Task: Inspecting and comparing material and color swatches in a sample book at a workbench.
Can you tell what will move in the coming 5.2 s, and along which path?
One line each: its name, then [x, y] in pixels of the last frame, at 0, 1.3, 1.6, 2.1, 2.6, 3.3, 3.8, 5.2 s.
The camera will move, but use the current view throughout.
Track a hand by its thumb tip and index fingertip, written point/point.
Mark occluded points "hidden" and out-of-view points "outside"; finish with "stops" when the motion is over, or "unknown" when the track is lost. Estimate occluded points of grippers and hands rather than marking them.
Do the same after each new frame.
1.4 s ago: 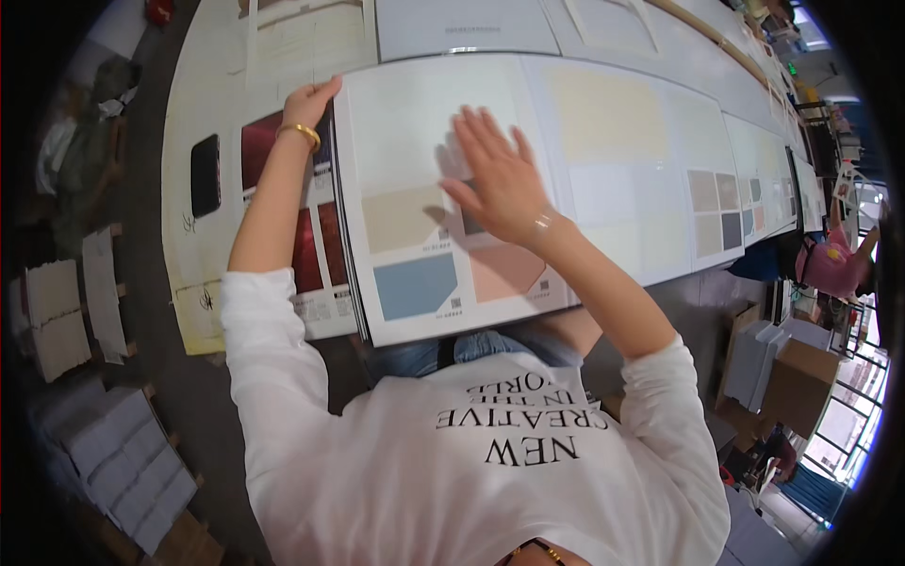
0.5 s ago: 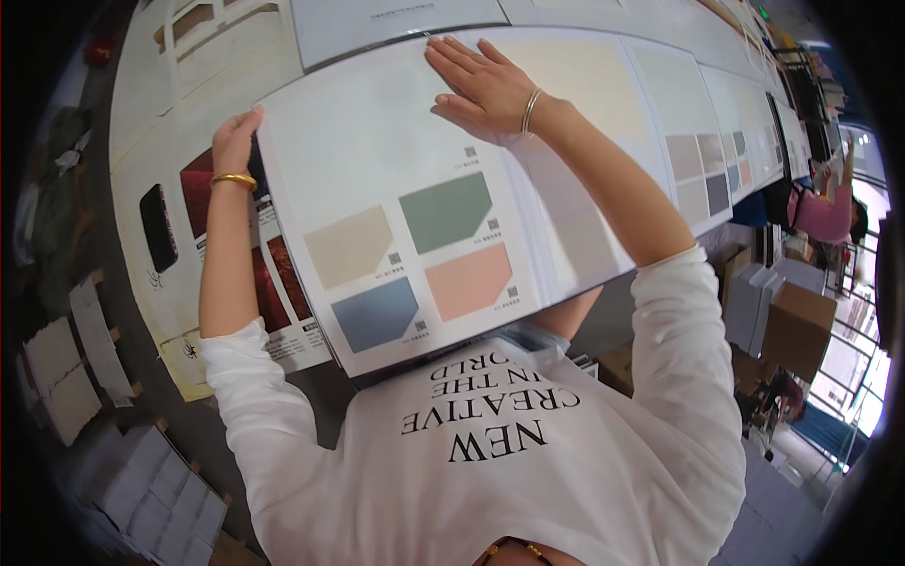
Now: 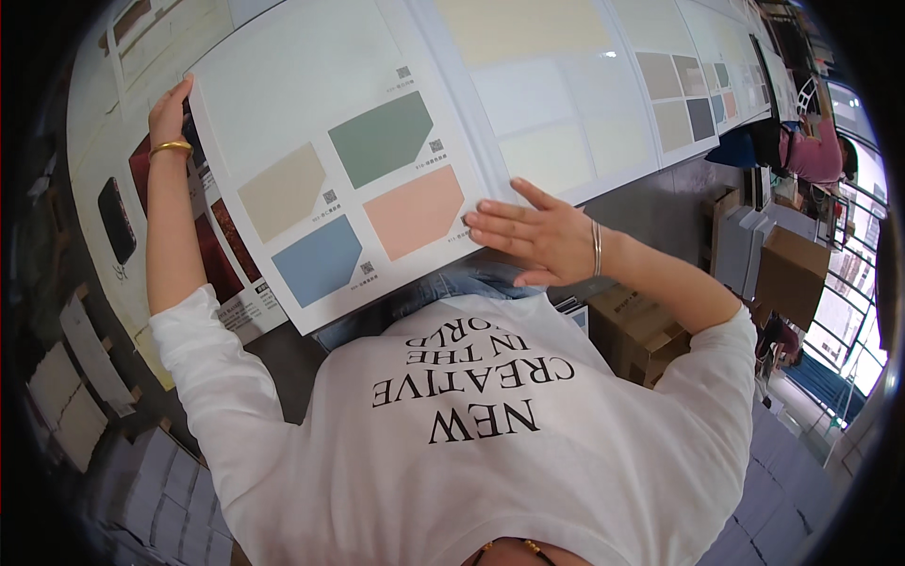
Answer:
tri-fold color swatch sample book: [544, 64] [552, 66] [556, 60] [539, 62] [529, 64] [496, 66] [507, 57] [538, 65]
left hand: [189, 76]/[191, 82] [294, 316]/[280, 303] [291, 320]/[279, 305] [297, 321]/[284, 307] [314, 314]/[297, 304] [310, 287]/[305, 293] [254, 174]/[248, 171] [203, 64]/[204, 74]
right hand: [513, 282]/[474, 232] [389, 333]/[348, 304] [460, 310]/[444, 250] [479, 282]/[469, 234] [444, 210]/[440, 127] [267, 200]/[233, 147] [266, 192]/[238, 149] [369, 2]/outside

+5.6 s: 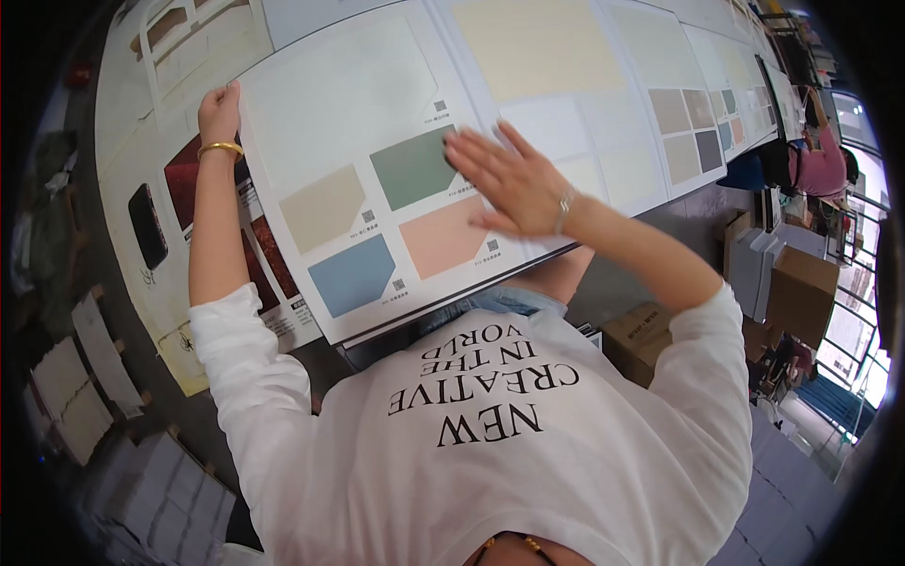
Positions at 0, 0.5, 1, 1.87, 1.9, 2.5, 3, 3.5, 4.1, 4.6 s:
left hand: [237, 81]/[236, 92] [262, 117]/[240, 118] [326, 289]/[305, 285] [328, 320]/[327, 344] [327, 321]/[326, 346] [333, 338]/[340, 355] [275, 334]/[301, 343] [435, 212]/[444, 162] [410, 48]/[398, 15] [406, 46]/[394, 14]
right hand: [472, 216]/[451, 148] [512, 306]/[497, 245] [507, 310]/[497, 243] [500, 292]/[491, 235] [509, 289]/[501, 234] [535, 287]/[512, 259] [534, 287]/[506, 264] [527, 290]/[516, 272] [517, 287]/[498, 271] [504, 275]/[495, 271]

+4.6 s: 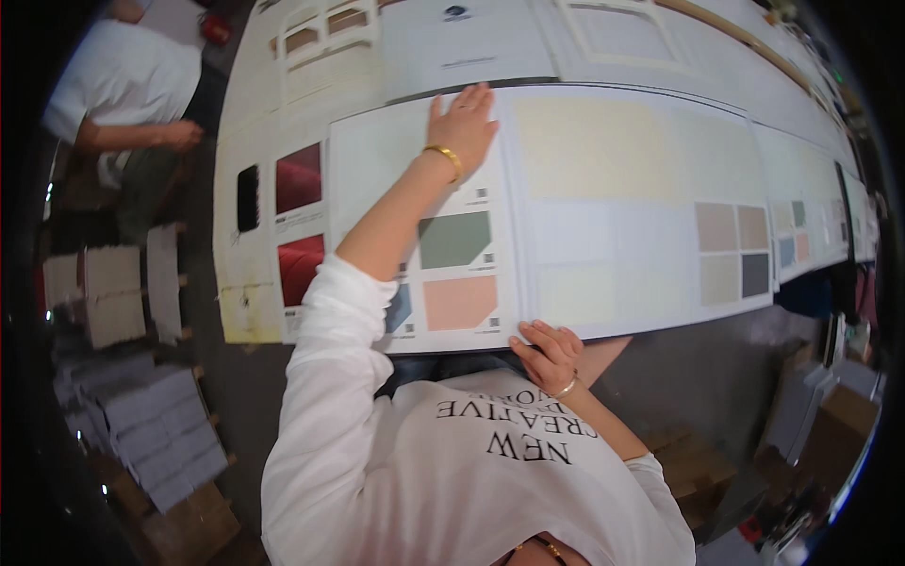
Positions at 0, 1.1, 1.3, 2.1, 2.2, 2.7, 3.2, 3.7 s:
tri-fold color swatch sample book: [601, 205] [601, 210] [603, 208] [574, 207] [566, 213] [558, 231] [572, 255] [572, 255]
white die-cut window frame sheet: [619, 28] [627, 16] [627, 18] [624, 14] outside [663, 33] [735, 118] [713, 141]
left hand: [490, 125]/[487, 93] [603, 86]/[583, 51] [601, 86]/[584, 56] [602, 42]/[591, 22] [611, 11]/outside outside unknown
right hand: [522, 345]/[514, 339] [596, 326]/[604, 305] [594, 330]/[602, 308] [585, 315]/[637, 268] [568, 327]/[620, 276] [577, 340]/[605, 289] [740, 140]/[756, 124] [701, 134]/[704, 125]

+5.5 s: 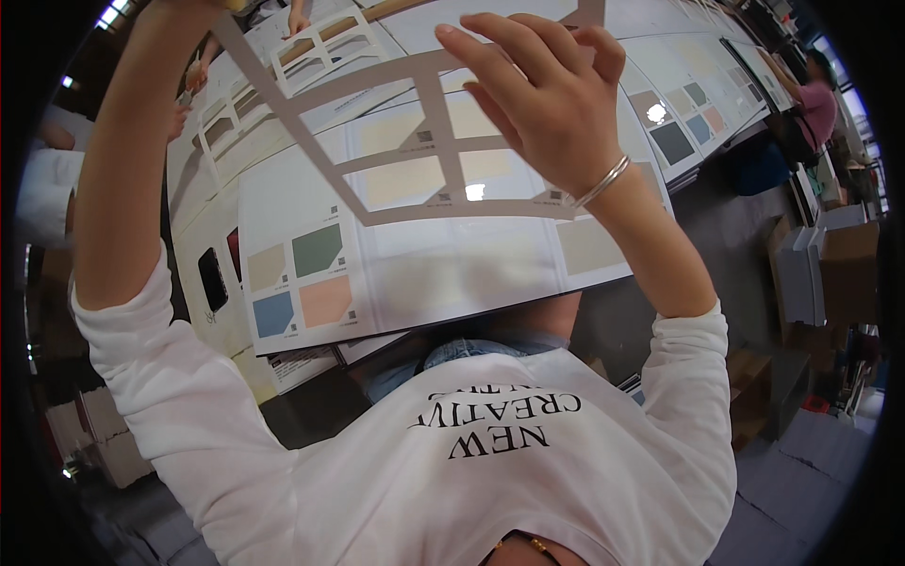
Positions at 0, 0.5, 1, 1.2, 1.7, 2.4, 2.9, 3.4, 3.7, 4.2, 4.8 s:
white die-cut window frame sheet: [427, 62] [379, 54] [347, 142] [384, 151] [432, 184] [429, 192] [428, 194] [426, 194] [428, 195] [434, 194] [437, 192]
right hand: [479, 73]/[455, 49] [474, 175]/[459, 160] [440, 276]/[432, 267] [454, 310]/[442, 294] [474, 319]/[466, 299] [473, 317]/[470, 298] [475, 317]/[469, 297] [472, 316]/[466, 298] [473, 316]/[467, 298] [474, 321]/[469, 296] [480, 320]/[474, 295]

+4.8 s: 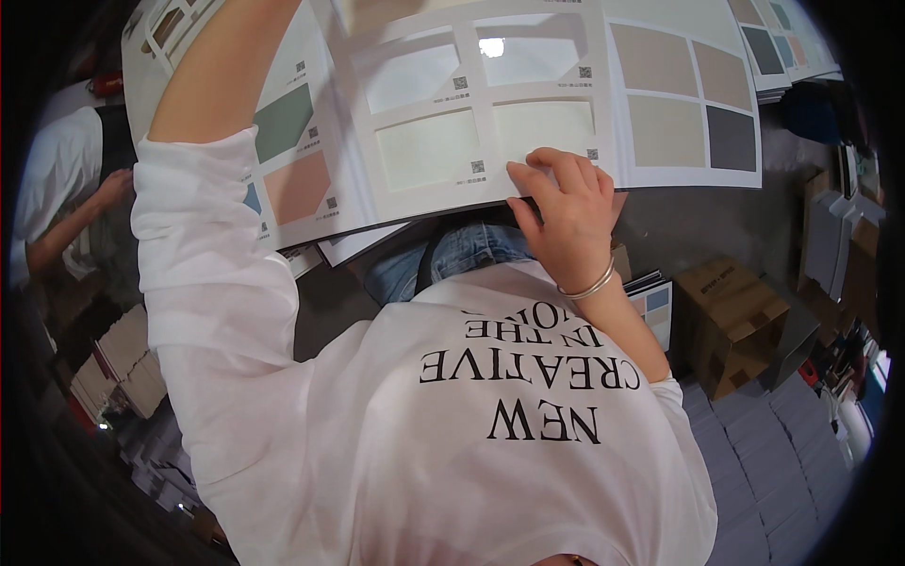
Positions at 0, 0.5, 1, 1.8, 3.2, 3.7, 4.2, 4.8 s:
right hand: [518, 204]/[513, 171] [520, 204]/[514, 172] [520, 206]/[514, 171] [530, 242]/[527, 219] [465, 247]/[451, 174] [445, 156]/[469, 74] [447, 125]/[470, 46] [419, 128]/[432, 44]

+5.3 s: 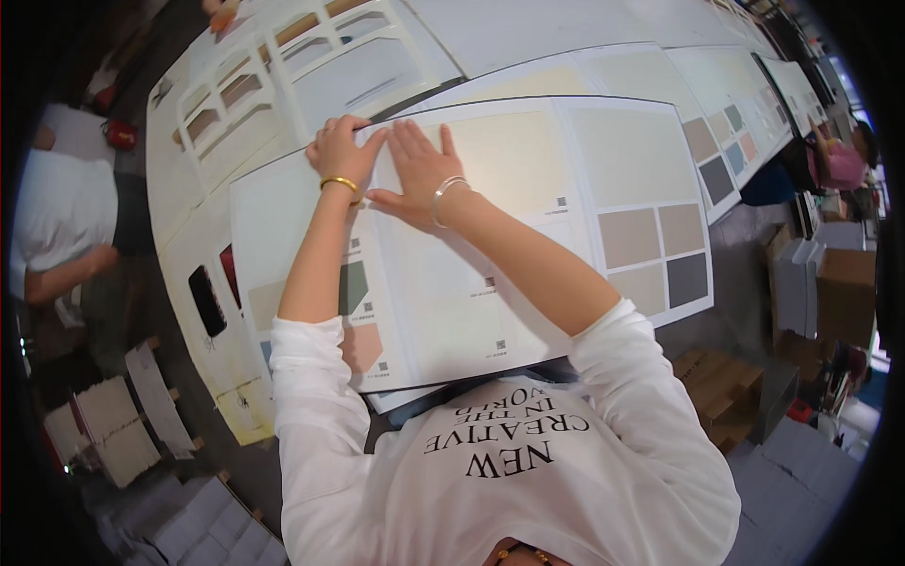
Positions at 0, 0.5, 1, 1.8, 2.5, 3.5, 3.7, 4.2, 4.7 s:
left hand: [381, 135]/[365, 127] [374, 134]/[359, 130] [375, 243]/[378, 201] [426, 392]/[425, 363] [429, 393]/[433, 368] [431, 390]/[434, 367] [430, 391]/[434, 367] [424, 382]/[433, 367] [425, 382]/[422, 355]
right hand: [374, 196]/[394, 129] [512, 148]/[540, 99] [550, 265]/[548, 198] [502, 386]/[478, 340] [485, 280]/[464, 226] [431, 228]/[397, 189] [451, 297]/[411, 256] [407, 187]/[387, 149] [459, 372]/[418, 331]

